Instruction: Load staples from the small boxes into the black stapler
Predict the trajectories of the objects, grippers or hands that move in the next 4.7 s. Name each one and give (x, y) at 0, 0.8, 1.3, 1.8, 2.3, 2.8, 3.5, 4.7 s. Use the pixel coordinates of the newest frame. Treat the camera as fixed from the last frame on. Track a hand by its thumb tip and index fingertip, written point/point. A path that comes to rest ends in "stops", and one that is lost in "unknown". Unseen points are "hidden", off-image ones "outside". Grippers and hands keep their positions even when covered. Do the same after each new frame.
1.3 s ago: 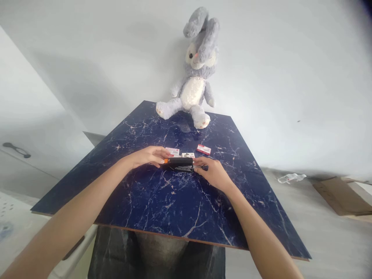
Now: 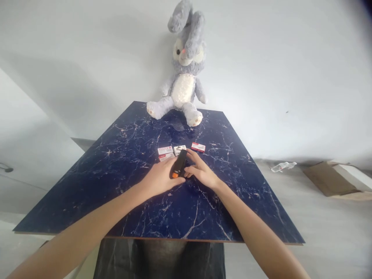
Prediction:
black stapler with orange tip: (178, 164) (185, 169) stops
red and white staple box: (198, 147) (194, 149) (194, 149) (190, 146) (193, 152) (195, 147) (176, 174) (177, 170)
red and white staple box: (165, 150) (164, 162) (166, 161) (172, 170) (174, 173) (175, 175) (176, 183) (176, 180)
red and white staple box: (166, 157) (171, 167) (175, 183) stops
left hand: (182, 178)/(182, 159) (165, 168)/(171, 161) (165, 170)/(173, 152) (173, 184)/(179, 156) (174, 187)/(180, 159) (172, 181)/(180, 156) (174, 187)/(174, 174) (177, 184)/(180, 154)
right hand: (186, 170)/(185, 149) (198, 157)/(199, 150) (199, 156)/(199, 152) (193, 159)/(192, 146) (194, 160)/(190, 149) (190, 156)/(195, 142) (188, 157)/(185, 149) (183, 158)/(184, 155)

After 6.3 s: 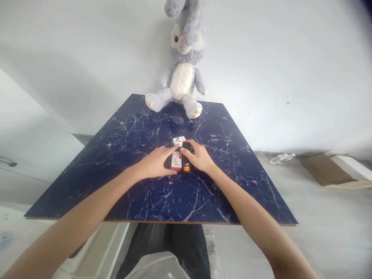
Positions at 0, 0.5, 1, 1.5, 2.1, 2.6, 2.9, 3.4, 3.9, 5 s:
black stapler with orange tip: (186, 160) (186, 160) (186, 160) (186, 157) (198, 153) (230, 135) (236, 135) stops
red and white staple box: (177, 160) (175, 161) (175, 161) (176, 162) (188, 156) (224, 140) (230, 139) stops
red and white staple box: (177, 168) (175, 170) (175, 170) (176, 170) (188, 164) (224, 145) (230, 144) stops
red and white staple box: hidden (175, 173) (175, 173) (175, 172) (187, 166) (224, 148) (229, 147) stops
small white box with black print: (179, 141) (179, 141) (177, 143) (175, 149) (186, 145) (220, 133) (226, 132) stops
left hand: (176, 173)/(179, 145) (174, 153)/(178, 146) (176, 142)/(178, 144) (173, 153)/(172, 133) (181, 168)/(180, 133) (221, 148)/(218, 121) (227, 142)/(222, 121) (187, 148)/(193, 140) (181, 149)/(186, 148) (182, 152)/(185, 152)
right hand: (182, 149)/(183, 146) (192, 139)/(185, 144) (193, 142)/(190, 144) (194, 142)/(192, 149) (194, 152)/(197, 157) (233, 132)/(229, 139) (243, 131)/(237, 136) (226, 130)/(223, 129) (194, 147)/(189, 148) (189, 155)/(186, 153)

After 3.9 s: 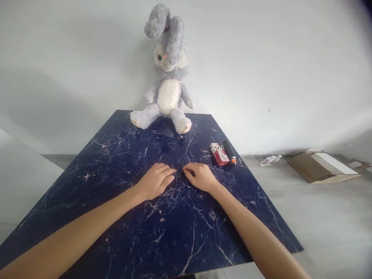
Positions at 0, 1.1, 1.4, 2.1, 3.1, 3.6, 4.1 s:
black stapler with orange tip: (230, 153) (230, 153) (230, 153) (227, 149) (122, 152) (126, 155) (125, 156)
red and white staple box: (221, 157) (221, 157) (221, 157) (221, 156) (109, 153) stops
small white box with black print: (216, 147) (216, 147) (216, 147) (215, 149) (117, 146) stops
left hand: (172, 176)/(178, 172) (174, 179)/(177, 177) (172, 179)/(176, 176) (147, 177)/(151, 172) (109, 159)/(111, 150) (108, 161)/(105, 147) (108, 159)/(104, 150)
right hand: (186, 171)/(181, 171) (182, 180)/(178, 177) (180, 181)/(177, 178) (225, 149)/(229, 148) (133, 147)/(133, 144) (150, 143)/(146, 140) (148, 147)/(141, 146)

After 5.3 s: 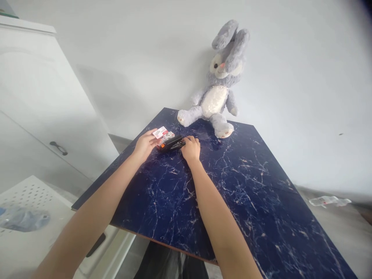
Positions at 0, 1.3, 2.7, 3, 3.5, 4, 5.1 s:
black stapler with orange tip: (171, 144) (179, 144) stops
red and white staple box: (160, 133) (182, 155) (184, 153) (184, 154) (186, 155) stops
left hand: (156, 136)/(158, 130) (180, 154)/(182, 150) (178, 152)/(180, 148) (180, 154)/(182, 151) (181, 155)/(183, 152) (182, 157)/(183, 153) (183, 159)/(183, 154)
right hand: (187, 145)/(182, 142) (195, 155)/(193, 154) (189, 159)/(188, 148) (192, 157)/(189, 150) (196, 154)/(196, 151) (197, 153)/(194, 152) (196, 154)/(193, 154)

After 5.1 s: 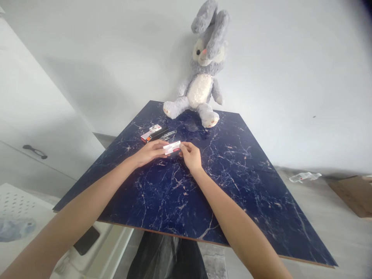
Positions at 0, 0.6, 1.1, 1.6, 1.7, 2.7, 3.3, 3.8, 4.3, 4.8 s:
red and white staple box: (172, 148) (168, 150) (134, 132) hidden hidden (133, 133) stops
left hand: (168, 150)/(169, 145) (168, 155)/(171, 145) (134, 131)/(137, 127) unknown
right hand: (181, 145)/(179, 145) (175, 149)/(172, 146) (172, 152)/(170, 152) (173, 152)/(170, 154) (174, 151)/(171, 150) (159, 136)/(170, 127) (164, 138)/(170, 126) (174, 155)/(175, 142) (172, 174)/(169, 164) (173, 174)/(169, 164)

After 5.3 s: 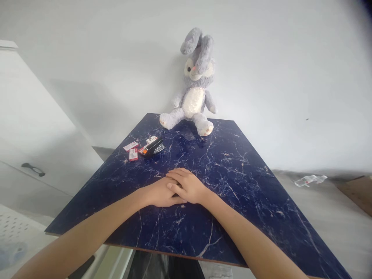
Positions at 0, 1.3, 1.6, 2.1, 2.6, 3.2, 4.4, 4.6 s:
black stapler with orange tip: (153, 148) (164, 153) (175, 163) (187, 180) (191, 185) (193, 171) (189, 168) (193, 167)
red and white staple box: (131, 146) hidden (174, 152) (180, 165) (177, 163) (173, 161) (172, 157) (174, 156)
red and white staple box: (134, 154) hidden (163, 160) (167, 176) hidden hidden (164, 179) (164, 179)
red and white staple box: (143, 150) hidden (169, 158) (180, 175) hidden hidden (182, 162) (182, 162)
small white box with black print: (152, 139) (152, 139) (170, 139) (187, 158) (191, 159) (196, 160) stops
left hand: (186, 201)/(191, 194) (168, 143)/(170, 143) (174, 140)/(177, 139) (186, 153)/(191, 150) (190, 179)/(195, 164) (187, 178)/(195, 174) (170, 156)/(174, 154) (174, 162)/(178, 159)
right hand: (169, 185)/(166, 175) (185, 166)/(177, 167) (203, 152)/(193, 157) (201, 154)/(195, 154) (194, 162)/(186, 158) (200, 162)/(193, 160) (195, 173)/(191, 165) (198, 171)/(196, 165)

